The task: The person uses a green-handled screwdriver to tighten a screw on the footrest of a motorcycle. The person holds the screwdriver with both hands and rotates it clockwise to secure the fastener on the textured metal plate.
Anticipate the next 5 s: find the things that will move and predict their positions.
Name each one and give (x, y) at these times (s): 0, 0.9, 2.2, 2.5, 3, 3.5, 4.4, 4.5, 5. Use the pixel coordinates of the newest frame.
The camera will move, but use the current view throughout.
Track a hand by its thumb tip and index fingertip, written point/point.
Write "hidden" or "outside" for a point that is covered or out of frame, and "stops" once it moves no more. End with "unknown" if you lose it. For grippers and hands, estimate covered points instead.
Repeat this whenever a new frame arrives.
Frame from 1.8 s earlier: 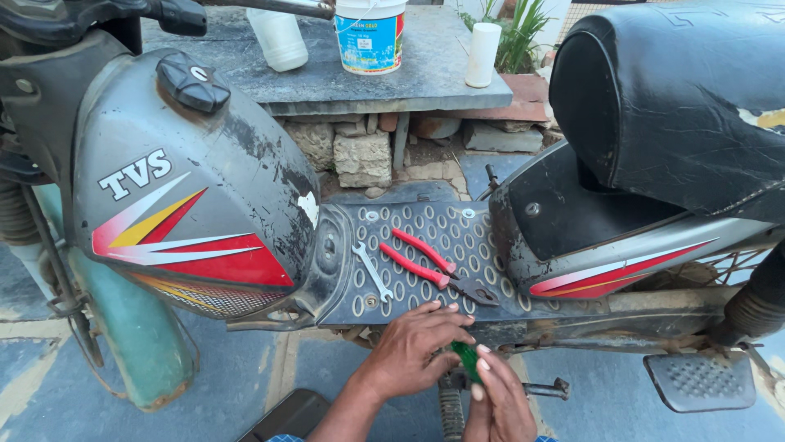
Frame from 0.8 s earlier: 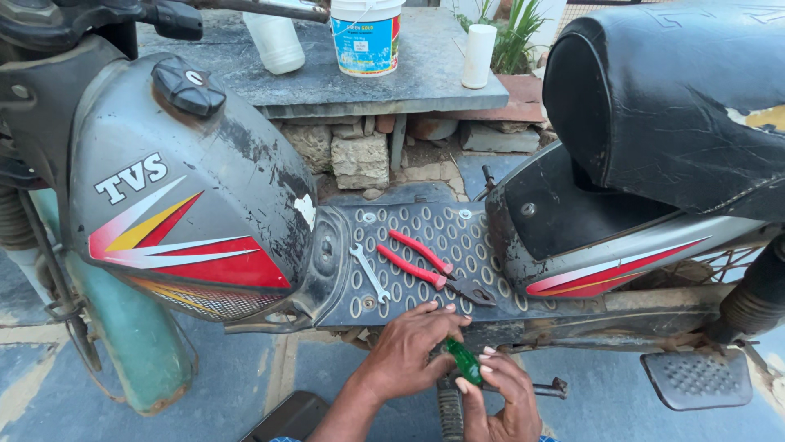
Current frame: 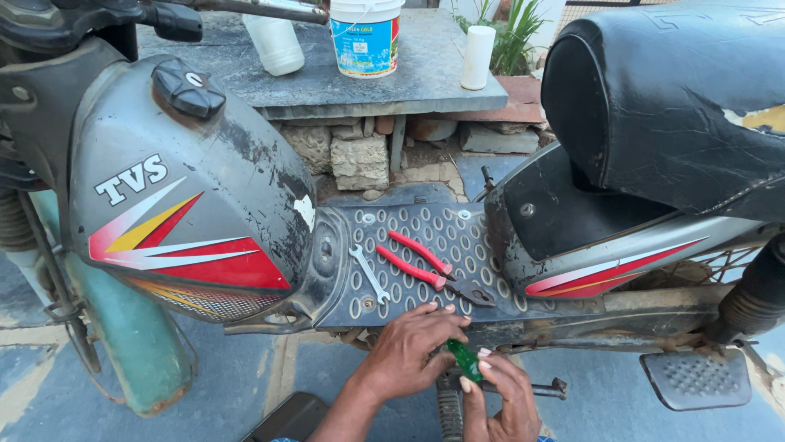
green-handled screwdriver: (464, 359) (466, 355) (461, 354) (463, 356) (465, 355) (473, 351) (453, 363) stops
left hand: (454, 358)/(461, 337) (460, 357)/(468, 334) (457, 364)/(461, 327) (459, 360)/(466, 334) (458, 363)/(467, 331) (450, 371)/(451, 320) (439, 372)/(434, 338) (438, 367)/(432, 343) (444, 364)/(432, 338)
right hand: (467, 375)/(484, 364) (476, 374)/(480, 359) (466, 372)/(483, 358) (468, 370)/(477, 356) (467, 367)/(481, 355) (474, 364)/(485, 346) (444, 371)/(473, 358) (441, 370)/(461, 357) (437, 379)/(473, 355)

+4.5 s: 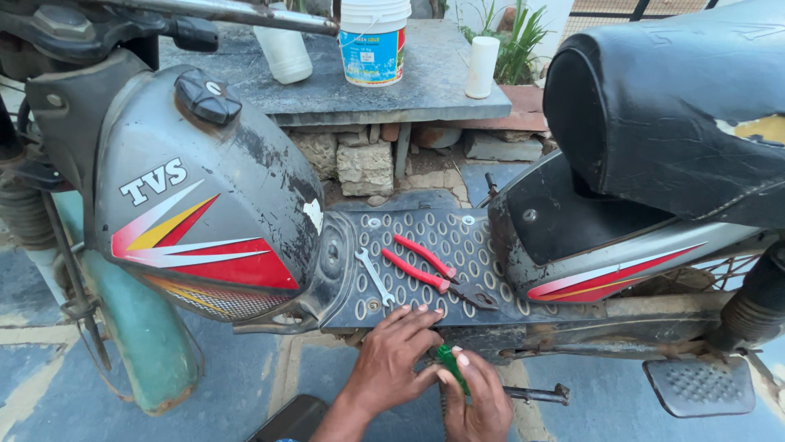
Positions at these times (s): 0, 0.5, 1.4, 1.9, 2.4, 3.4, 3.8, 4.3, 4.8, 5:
green-handled screwdriver: (449, 362) (452, 361) (430, 382) (426, 388) (432, 370) (434, 383) (439, 382) (440, 384) (446, 373) (446, 375)
right hand: (442, 371)/(463, 358) (439, 380)/(474, 355) (417, 377)/(429, 369) (396, 393)/(428, 375) (424, 386)/(440, 370) (412, 391)/(439, 380) (421, 393)/(452, 382) (421, 397)/(451, 388) (449, 398)/(457, 382) (449, 406)/(459, 391)

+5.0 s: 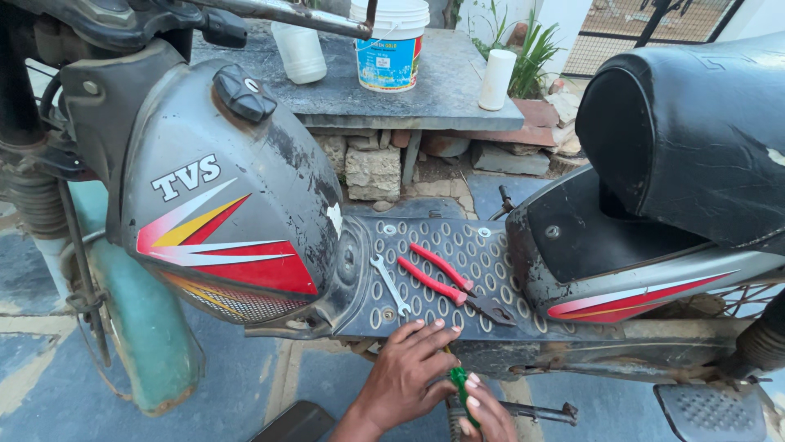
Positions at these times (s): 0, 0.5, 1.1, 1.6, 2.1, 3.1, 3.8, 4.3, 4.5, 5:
green-handled screwdriver: (461, 384) (456, 389) (460, 390) (457, 383) (467, 384) (481, 381) (487, 374) stops
left hand: (456, 388)/(453, 364) (453, 389)/(450, 362) (456, 390)/(454, 364) (454, 393)/(462, 359) (465, 385)/(463, 359) (471, 382)/(485, 355) (476, 375)/(482, 351) stops
right hand: (460, 416)/(472, 401) (437, 419)/(472, 403) (446, 417)/(475, 399) (459, 408)/(471, 394) (457, 405)/(490, 396) (467, 389)/(499, 380) (494, 394)/(508, 369) (497, 390)/(502, 372) (478, 391)/(504, 377) (481, 388)/(503, 375)

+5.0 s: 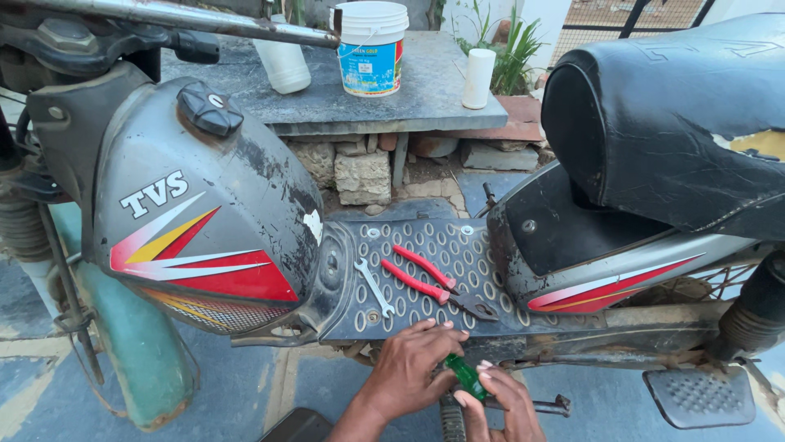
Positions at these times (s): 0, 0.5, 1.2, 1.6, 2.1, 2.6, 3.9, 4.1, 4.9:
left hand: (453, 373)/(457, 351) (455, 373)/(458, 352) (450, 379)/(452, 353) (452, 381)/(451, 355) (447, 377)/(453, 354) (452, 378)/(457, 356) (461, 383)/(466, 357) (464, 383)/(471, 356) (474, 389)/(463, 340)
right hand: (463, 389)/(484, 374) (464, 390)/(492, 378) (461, 392)/(481, 374) (460, 393)/(477, 378) (458, 394)/(480, 379) (463, 401)/(484, 376) (479, 391)/(485, 370) (480, 391)/(495, 366) (476, 403)/(487, 379)

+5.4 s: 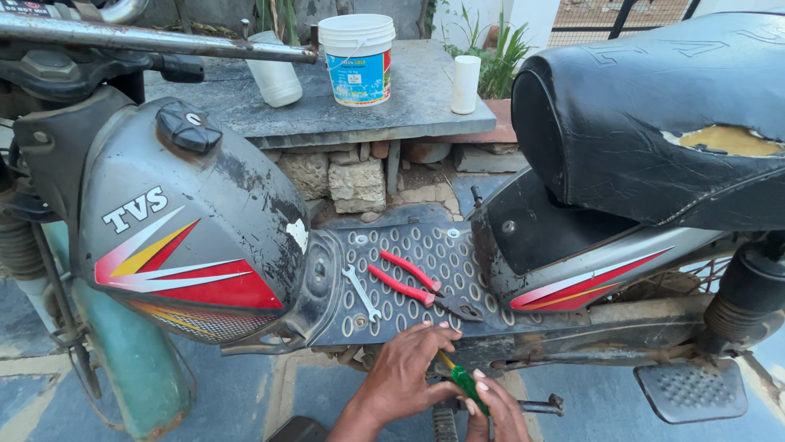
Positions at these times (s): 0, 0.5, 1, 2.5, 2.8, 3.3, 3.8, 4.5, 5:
left hand: (464, 393)/(446, 347) (449, 377)/(452, 355) (444, 375)/(451, 354) (449, 381)/(447, 352) (449, 384)/(447, 355) (447, 380)/(446, 354) (446, 380)/(447, 354) (448, 380)/(446, 343) (440, 376)/(440, 343)
right hand: (471, 400)/(481, 385) (461, 395)/(478, 370) (462, 395)/(469, 377) (449, 395)/(472, 377) (462, 396)/(471, 376) (459, 394)/(481, 379) (453, 402)/(484, 381) (441, 399)/(447, 345) (441, 384)/(446, 347)

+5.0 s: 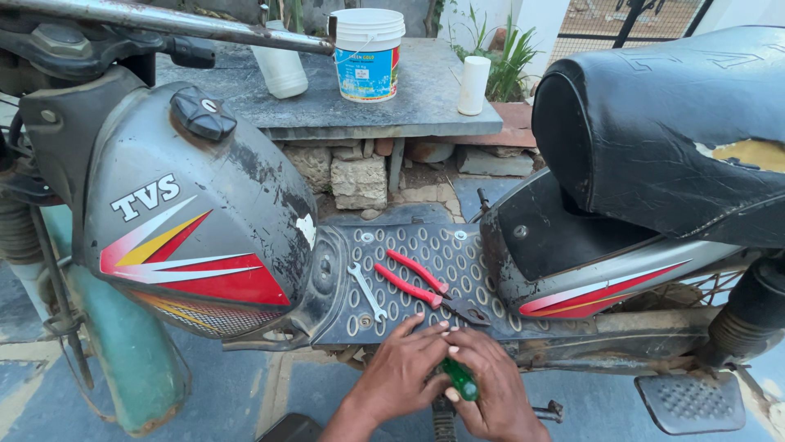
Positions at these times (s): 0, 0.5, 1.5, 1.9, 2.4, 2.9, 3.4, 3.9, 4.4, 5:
green-handled screwdriver: (459, 377) (458, 364) (456, 364) (460, 367) (457, 370) (453, 368) (451, 366) (441, 364) (430, 365) (432, 374)
left hand: (446, 379)/(448, 346) (457, 366)/(447, 341) (446, 369)/(451, 332) (448, 369)/(451, 340) (445, 370)/(450, 345) (443, 366)/(446, 337) (438, 384)/(433, 340) (395, 354)/(399, 333) (412, 360)/(414, 335) (419, 370)/(419, 347)
right hand: (449, 388)/(454, 350) (432, 378)/(459, 349) (460, 377)/(448, 357) (461, 385)/(446, 351) (459, 395)/(443, 360) (448, 384)/(437, 355) (439, 383)/(446, 359) (428, 379)/(434, 354) (420, 390)/(414, 354) (428, 382)/(417, 363)

